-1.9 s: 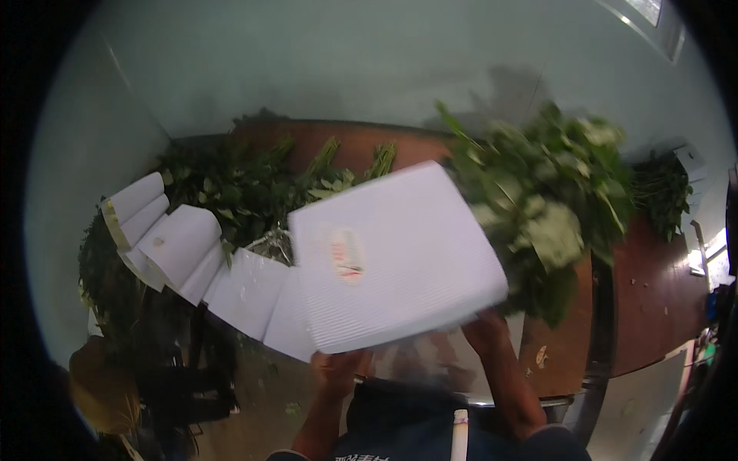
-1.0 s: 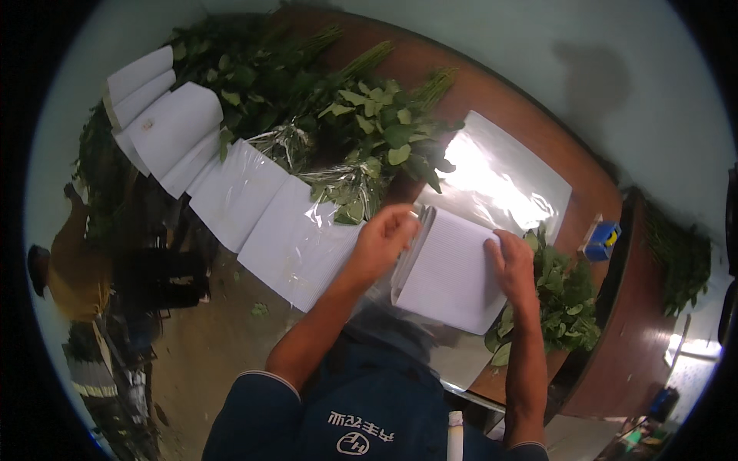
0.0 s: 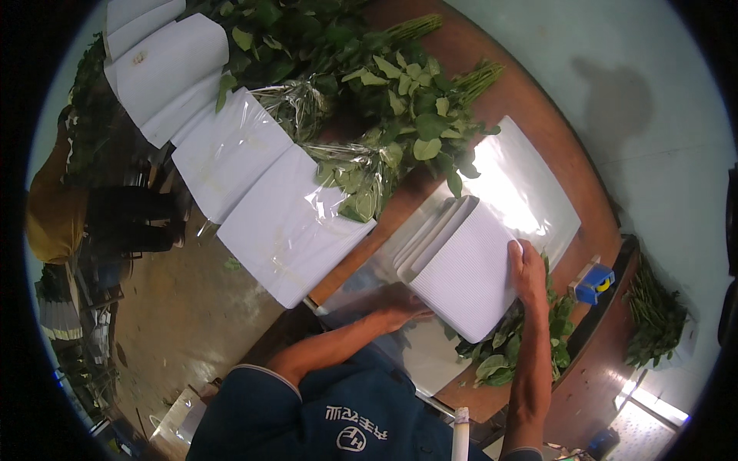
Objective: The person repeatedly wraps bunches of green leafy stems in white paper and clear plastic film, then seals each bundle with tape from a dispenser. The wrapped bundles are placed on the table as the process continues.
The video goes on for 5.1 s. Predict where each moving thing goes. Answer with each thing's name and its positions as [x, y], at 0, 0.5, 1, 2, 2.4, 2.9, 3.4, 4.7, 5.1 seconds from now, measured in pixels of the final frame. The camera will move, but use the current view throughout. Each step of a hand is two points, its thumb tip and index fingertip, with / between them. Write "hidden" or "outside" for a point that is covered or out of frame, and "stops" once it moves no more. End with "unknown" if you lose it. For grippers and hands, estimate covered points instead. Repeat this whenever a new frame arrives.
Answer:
rose bunch in white paper: [484, 286] [491, 291] [499, 302] [499, 296] [499, 300] [506, 310] [506, 310] [496, 285] [496, 286]
clear plastic film sheet: [502, 213] [502, 213] [502, 213] [413, 290] [420, 305] [421, 302] [441, 266] [494, 237] [491, 232]
piece of clear tape: hidden hidden hidden hidden hidden hidden hidden [584, 288] [568, 304]
left hand: [436, 301]/[438, 296] [382, 289]/[385, 272] [377, 275]/[378, 263] [380, 277]/[370, 275] [366, 312]/[362, 317] [390, 261]/[396, 275] [456, 327]/[462, 308] [443, 312]/[455, 289] [451, 313]/[461, 289]
right hand: [514, 243]/[515, 243] [506, 269]/[518, 255] [481, 280]/[493, 266] [484, 281]/[497, 268] [479, 282]/[493, 269] [442, 374]/[453, 366] [522, 310]/[522, 310] [591, 287]/[588, 288] [567, 309]/[564, 314]

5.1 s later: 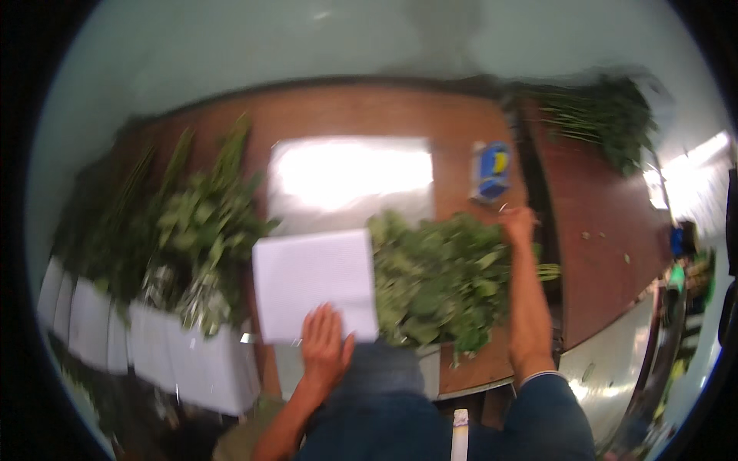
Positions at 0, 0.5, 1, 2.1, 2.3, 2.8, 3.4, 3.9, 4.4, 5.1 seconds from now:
clear plastic film sheet: [334, 242] [335, 269] [336, 268] [337, 225] [342, 223] [308, 225] [317, 292] [335, 291] [340, 298] [356, 288]
piece of clear tape: [503, 209] [310, 306] hidden hidden hidden hidden hidden hidden hidden hidden
left hand: [350, 335]/[336, 313] [367, 326]/[351, 304] [349, 364]/[351, 354] [300, 217]/[297, 207] [311, 201]/[312, 192] [269, 213]/[273, 207] [268, 277]/[271, 266] [326, 305]/[331, 293] [327, 311]/[329, 298] [323, 315]/[324, 306]
right hand: [506, 213]/[508, 219] [307, 306]/[314, 293] [391, 223]/[407, 225] [343, 264]/[352, 234] [344, 266]/[353, 236] [335, 235]/[340, 188] [361, 299]/[356, 297] [342, 321]/[340, 316] [339, 337]/[346, 309] [513, 221]/[508, 220]

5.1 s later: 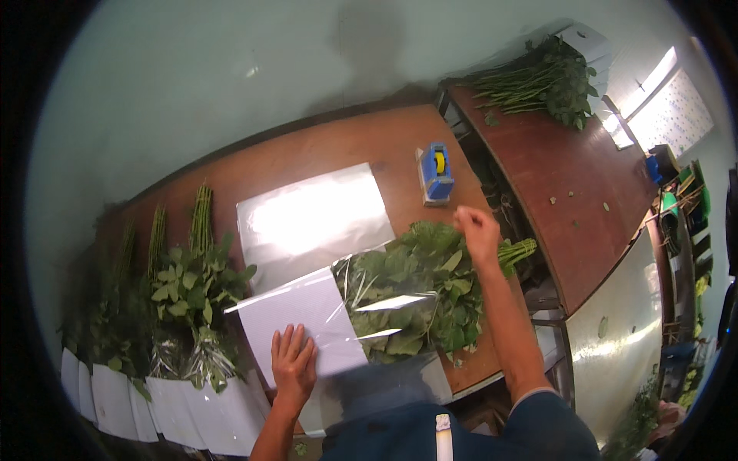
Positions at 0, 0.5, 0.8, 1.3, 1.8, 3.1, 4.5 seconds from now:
piece of clear tape: hidden [438, 176] [445, 211] [343, 342] [335, 346] hidden hidden
piece of clear tape: hidden hidden hidden hidden hidden [438, 176] [287, 349]
left hand: [312, 350]/[311, 342] [308, 355]/[306, 347] [310, 353]/[308, 345] [323, 355]/[313, 338] [326, 351]/[325, 327] [290, 374]/[279, 353] [296, 372]/[278, 331]
right hand: [461, 211]/[457, 212] [435, 171]/[443, 168] [445, 209]/[445, 212] [340, 318]/[339, 325] [335, 340]/[336, 339] [436, 174]/[441, 180] [284, 339]/[287, 344]

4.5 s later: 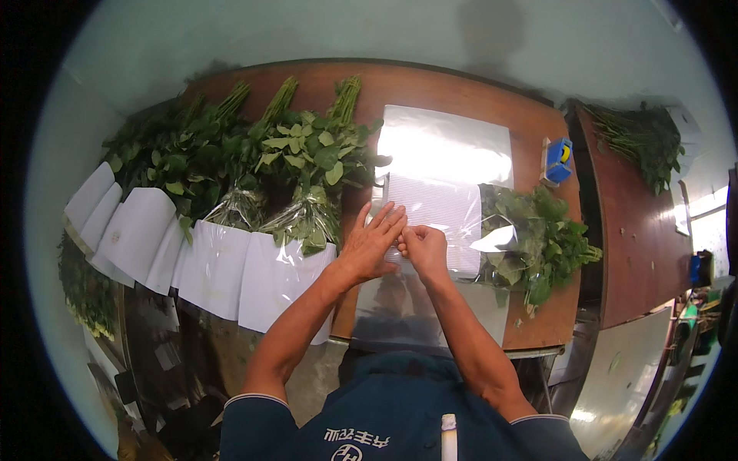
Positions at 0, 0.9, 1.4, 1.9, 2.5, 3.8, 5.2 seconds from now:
rose bunch in white paper: [473, 233] [472, 236] [475, 232] [470, 231] [467, 234] [463, 234] [455, 240]
clear plastic film sheet: [452, 228] [448, 235] [453, 229] [466, 233] [451, 232] [449, 230] [436, 233]
left hand: [394, 267]/[404, 218] [396, 270]/[403, 223] [405, 254]/[398, 222] [499, 288]/[505, 277] [491, 251]/[490, 248] [487, 266]/[501, 245] [484, 259]/[486, 244]
right hand: [405, 228]/[401, 235] [406, 283]/[408, 287] [487, 280]/[488, 273] [531, 241]/[532, 234] [503, 261]/[506, 256] [510, 246]/[508, 238] [521, 217]/[519, 217]

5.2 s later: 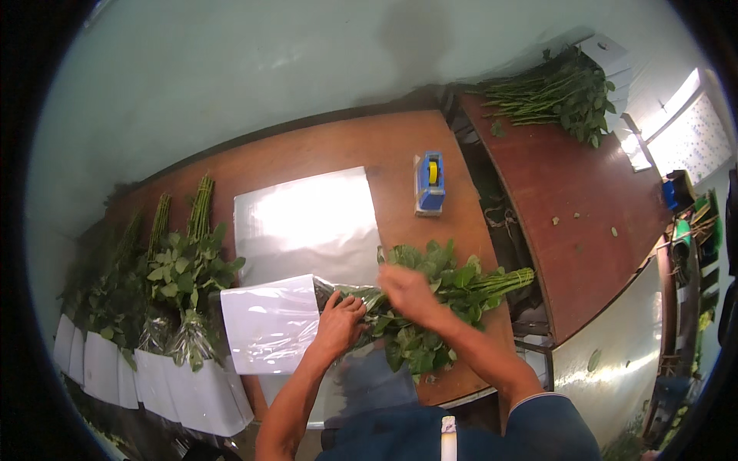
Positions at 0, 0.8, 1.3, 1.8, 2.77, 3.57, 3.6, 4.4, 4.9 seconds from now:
rose bunch in white paper: [323, 320] [324, 320] [329, 315] [326, 318] [317, 320] [322, 319] [322, 319] [322, 319] [341, 327]
clear plastic film sheet: [297, 323] [293, 317] [290, 323] [288, 331] [296, 323] [309, 316] [309, 316] [309, 316] [289, 336]
piece of clear tape: hidden [438, 217] [370, 295] [369, 314] hidden hidden hidden hidden hidden
piece of clear tape: hidden hidden hidden hidden hidden [432, 199] [432, 200] [368, 289] hidden
left hand: [365, 329]/[362, 312] [367, 330]/[366, 313] [371, 326]/[371, 307] [367, 314]/[366, 294] [367, 340]/[362, 293] [429, 207]/[425, 211] [434, 203]/[429, 209] [356, 290]/[350, 284] [357, 310]/[360, 297]
right hand: [384, 278]/[384, 278] [441, 215]/[441, 218] [369, 286]/[372, 294] [370, 309]/[371, 317] [439, 210]/[438, 210] [446, 291]/[449, 289] [446, 290]/[449, 288] [384, 285]/[385, 279] [380, 336]/[380, 340]

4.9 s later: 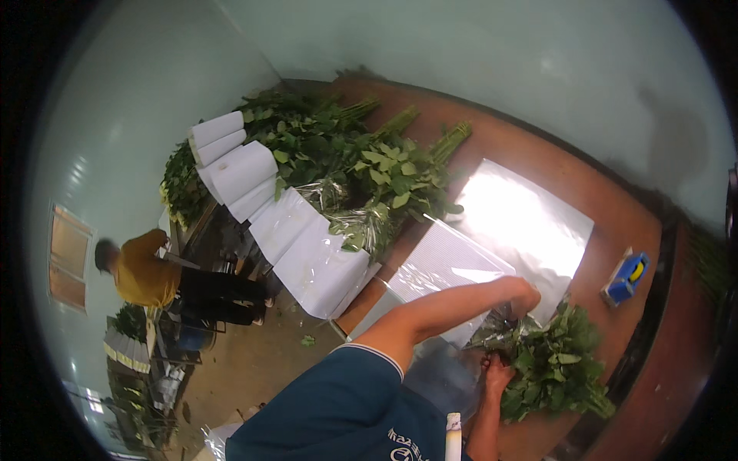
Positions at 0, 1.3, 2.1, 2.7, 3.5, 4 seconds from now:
rose bunch in white paper: [484, 323] [400, 324] [292, 193] [208, 196] stops
rose bunch in white paper: [259, 167] [259, 167] [259, 167] [265, 161] [277, 136] [298, 120]
clear plastic film sheet: [455, 294] [407, 335] [318, 206] [274, 209] stops
left hand: [507, 321]/[515, 314] [488, 348]/[511, 245] [249, 195]/[256, 197] [250, 196]/[246, 194] [237, 153]/[237, 154] [251, 172]/[251, 149]
right hand: [493, 354]/[489, 357] [481, 286]/[484, 277] [353, 197]/[353, 195] [296, 153]/[304, 156] [301, 128]/[315, 154] [326, 124]/[321, 123]

